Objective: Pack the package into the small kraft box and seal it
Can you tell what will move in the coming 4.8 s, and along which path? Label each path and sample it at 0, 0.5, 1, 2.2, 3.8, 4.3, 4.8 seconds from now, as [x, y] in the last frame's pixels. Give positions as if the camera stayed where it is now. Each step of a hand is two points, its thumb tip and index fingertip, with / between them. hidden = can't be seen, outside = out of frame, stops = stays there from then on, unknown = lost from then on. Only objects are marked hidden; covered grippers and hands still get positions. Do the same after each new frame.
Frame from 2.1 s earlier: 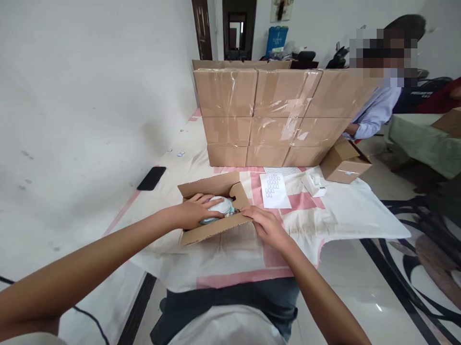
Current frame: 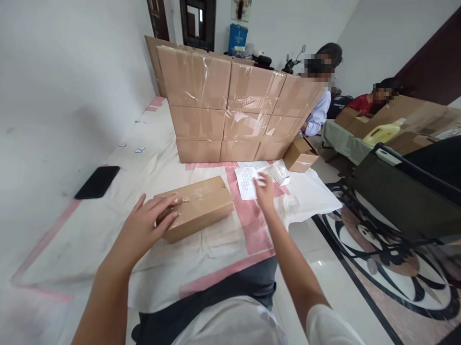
small kraft box: [196, 206] [194, 202] [195, 203] [195, 203] hidden hidden [194, 193]
left hand: [176, 212]/[178, 191] [190, 217]/[187, 200] stops
right hand: [254, 178]/[259, 172] [285, 169]/[286, 172] [292, 167]/[293, 170] [288, 166]/[292, 170] [294, 183]/[295, 185] [290, 188]/[291, 188] [286, 191]/[286, 190]

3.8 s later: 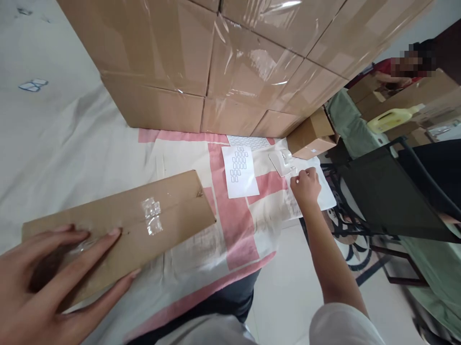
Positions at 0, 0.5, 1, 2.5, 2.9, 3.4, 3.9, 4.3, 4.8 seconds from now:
small kraft box: hidden hidden [140, 211] [98, 293] [112, 254] [157, 216] [162, 214] stops
strip of clear tape: hidden hidden hidden outside [67, 289] [97, 231] [95, 231] [91, 234] [80, 237]
right hand: [297, 177]/[297, 178] [290, 180]/[290, 179] [285, 185]/[286, 184] [102, 329]/[110, 296] [109, 310]/[144, 305] [112, 216]/[127, 223] [113, 213]/[127, 219] [117, 221]/[126, 225] [120, 218]/[104, 228]

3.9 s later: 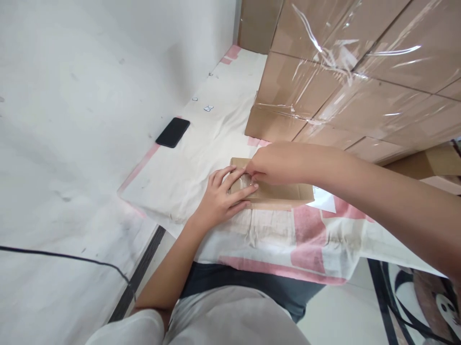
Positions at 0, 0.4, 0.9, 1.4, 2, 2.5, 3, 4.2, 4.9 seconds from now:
small kraft box: [272, 189] [272, 187] [271, 188] [272, 185] [272, 182] [267, 175] [287, 154] stops
white sheet of label stickers: [323, 200] [323, 200] [323, 200] [323, 200] [323, 200] [318, 186] [327, 184] [337, 198] [336, 199]
strip of clear tape: [246, 182] [245, 183] [248, 180] [244, 181] [269, 149] stops
left hand: [247, 200]/[256, 188] [247, 202]/[256, 188] [247, 201]/[251, 182] [246, 200]/[254, 191] [244, 206]/[253, 191] [245, 196]/[228, 154] [360, 220]/[362, 211] [345, 187]/[341, 173] [353, 174]/[347, 177]
right hand: [258, 176]/[264, 181] [260, 180]/[266, 183] [272, 176]/[280, 174] [256, 178]/[263, 180] [282, 145]/[297, 149] [328, 191]/[338, 189] [340, 178]/[337, 176] [348, 178]/[351, 189] [350, 181]/[354, 191]

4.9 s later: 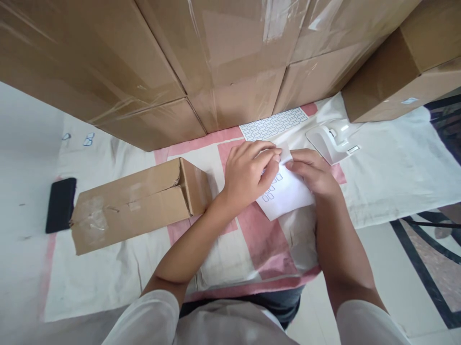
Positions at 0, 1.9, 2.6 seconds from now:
small kraft box: [138, 204] [96, 251] outside
white sheet of label stickers: [284, 188] [280, 150] [280, 150]
left hand: [280, 157]/[281, 157] [154, 265]/[70, 257] [434, 270]/outside
right hand: [284, 165]/[296, 174] [161, 263]/[156, 221] [442, 273]/[453, 257]

